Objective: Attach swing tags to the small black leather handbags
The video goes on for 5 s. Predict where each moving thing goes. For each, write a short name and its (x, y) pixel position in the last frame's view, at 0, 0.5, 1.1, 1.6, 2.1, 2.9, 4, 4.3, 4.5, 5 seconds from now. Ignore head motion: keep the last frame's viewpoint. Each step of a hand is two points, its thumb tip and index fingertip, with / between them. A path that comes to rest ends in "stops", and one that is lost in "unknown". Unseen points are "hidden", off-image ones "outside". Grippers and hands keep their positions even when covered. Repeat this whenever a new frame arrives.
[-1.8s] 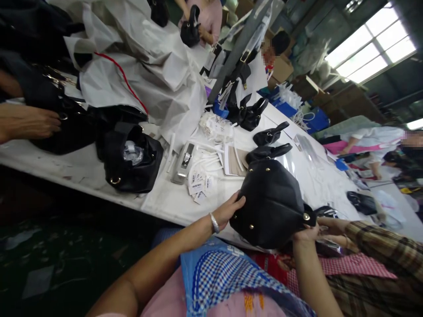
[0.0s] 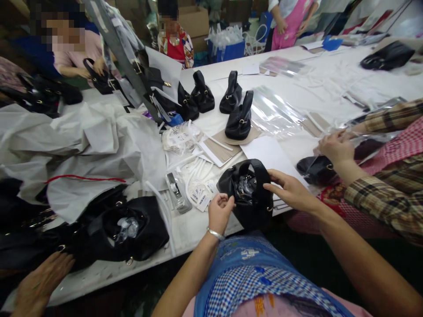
left hand: (235, 197)/(231, 199) (237, 223)/(239, 227) (211, 200)/(207, 191) (207, 201)/(201, 189) (206, 209)/(200, 198) (206, 217)/(205, 215) (202, 215)/(200, 209) (208, 194)/(208, 191) (209, 191)/(209, 192) (202, 181)/(200, 183)
right hand: (263, 185)/(257, 175) (260, 186)/(245, 185) (262, 201)/(251, 190) (224, 220)/(219, 216) (209, 221)/(206, 210) (220, 231)/(215, 231) (215, 233)/(211, 232) (218, 231)/(213, 230) (220, 230)/(215, 229) (221, 226)/(216, 225)

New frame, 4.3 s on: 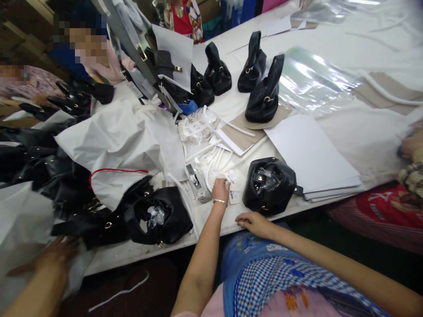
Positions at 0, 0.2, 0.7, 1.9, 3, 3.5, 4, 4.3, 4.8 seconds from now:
white swing tag with string: hidden hidden hidden (219, 203) (221, 222) (224, 225) (231, 230) (234, 229) (235, 226)
left hand: (229, 185)/(228, 182) (230, 182)/(230, 183) (221, 172)/(220, 174) (222, 204)/(214, 201) (226, 226)/(222, 225) (229, 230)/(225, 227) (224, 233)/(228, 226) (235, 228)/(235, 219) (230, 222)/(234, 223)
right hand: (241, 224)/(236, 222) (243, 223)/(238, 221) (244, 220)/(239, 218) (236, 215)/(236, 217) (230, 217)/(229, 218) (234, 218)/(233, 219) (236, 222)/(233, 219) (240, 228)/(233, 223) (243, 225)/(236, 217)

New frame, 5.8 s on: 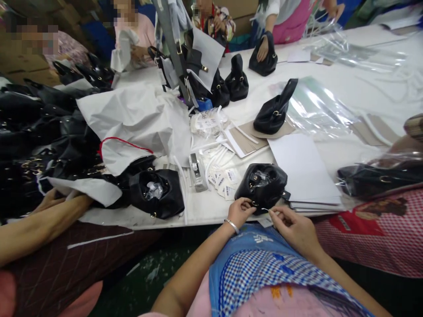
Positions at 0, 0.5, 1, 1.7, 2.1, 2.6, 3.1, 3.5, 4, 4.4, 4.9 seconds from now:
white swing tag with string: (266, 220) (265, 212) (263, 213) (266, 222) (275, 225) (268, 221) (267, 213) (266, 211) (265, 210) stops
left hand: (255, 209)/(253, 203) (257, 205)/(252, 204) (255, 209)/(254, 204) (253, 204)/(253, 206) (260, 209)/(257, 207) (263, 210)/(260, 212) (264, 209)/(263, 211) (264, 209)/(263, 211) (263, 207)/(262, 209) (263, 207)/(263, 210) (270, 210)/(266, 212)
right hand: (271, 214)/(271, 212) (263, 209)/(263, 210) (261, 209)/(260, 210) (264, 228)/(260, 226) (275, 215)/(273, 211) (272, 211)/(270, 212) (271, 209)/(268, 207) (270, 209)/(267, 205) (268, 207)/(265, 206) (266, 207)/(264, 207) (270, 210)/(268, 207)

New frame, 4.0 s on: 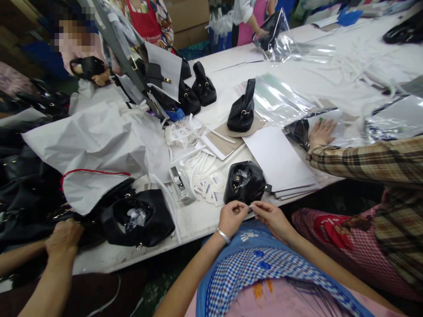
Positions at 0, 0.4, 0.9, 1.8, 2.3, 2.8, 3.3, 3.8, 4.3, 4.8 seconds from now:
white swing tag with string: (251, 210) (250, 210) (250, 208) (267, 184) hidden hidden hidden hidden hidden hidden
left hand: (249, 208)/(249, 210) (249, 208)/(249, 210) (254, 209)/(253, 212) (252, 201)/(248, 185) (243, 184)/(246, 186) unknown
right hand: (253, 207)/(251, 205) (252, 207)/(250, 206) (256, 209)/(255, 204) (270, 183)/(268, 180) (249, 184)/(245, 180) (264, 181)/(260, 177) (249, 177)/(253, 188) (248, 175)/(248, 187) (253, 186)/(243, 179) (247, 189)/(240, 182)

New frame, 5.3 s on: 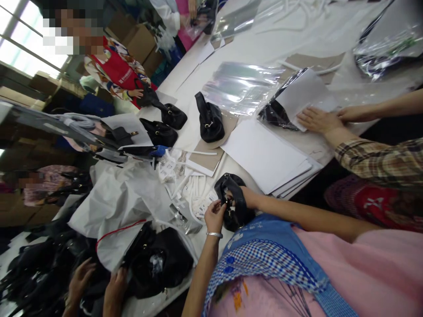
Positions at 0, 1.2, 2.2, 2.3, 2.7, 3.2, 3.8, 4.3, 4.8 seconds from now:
small black leather handbag: (235, 202) (227, 199) (226, 199) (227, 199) (226, 201) (223, 200) (225, 202) (227, 197) (224, 198)
left hand: (226, 205)/(221, 201) (221, 210)/(214, 200) (222, 209)/(220, 203) (222, 209)/(220, 203) (223, 211)/(220, 206) (215, 210)/(213, 204) (221, 207)/(211, 203) (219, 206)/(216, 203) (219, 206)/(217, 205)

